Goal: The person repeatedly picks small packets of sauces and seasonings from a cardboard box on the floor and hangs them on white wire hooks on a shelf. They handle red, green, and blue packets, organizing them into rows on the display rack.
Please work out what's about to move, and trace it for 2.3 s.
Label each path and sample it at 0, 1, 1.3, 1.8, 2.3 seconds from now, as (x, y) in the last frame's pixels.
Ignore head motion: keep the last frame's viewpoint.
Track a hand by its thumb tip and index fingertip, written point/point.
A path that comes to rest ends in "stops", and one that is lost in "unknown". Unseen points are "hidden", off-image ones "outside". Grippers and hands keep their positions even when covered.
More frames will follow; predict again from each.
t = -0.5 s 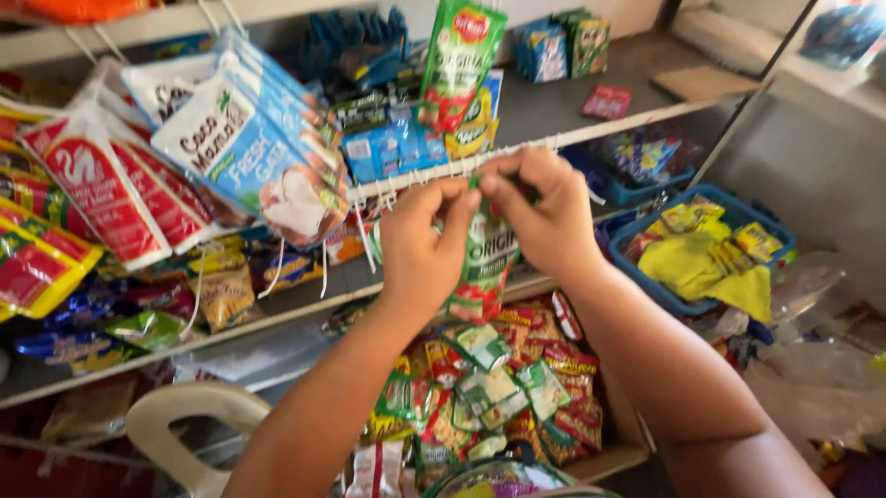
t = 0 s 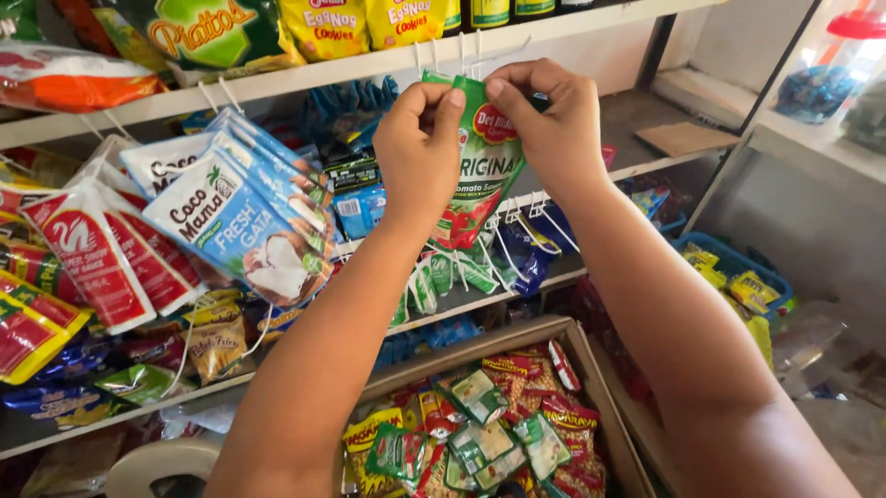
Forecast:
green Del Monte tomato sauce pouch: (478, 163) (459, 155) (446, 146) (441, 156) (408, 153)
left hand: (461, 92)/(457, 101) (436, 92)/(430, 106) (430, 100)/(415, 96) (422, 94)/(428, 77) (386, 99)/(391, 79)
right hand: (491, 87)/(492, 88) (478, 130)/(513, 78) (464, 138)/(482, 114) (436, 119)/(428, 110) (404, 118)/(399, 110)

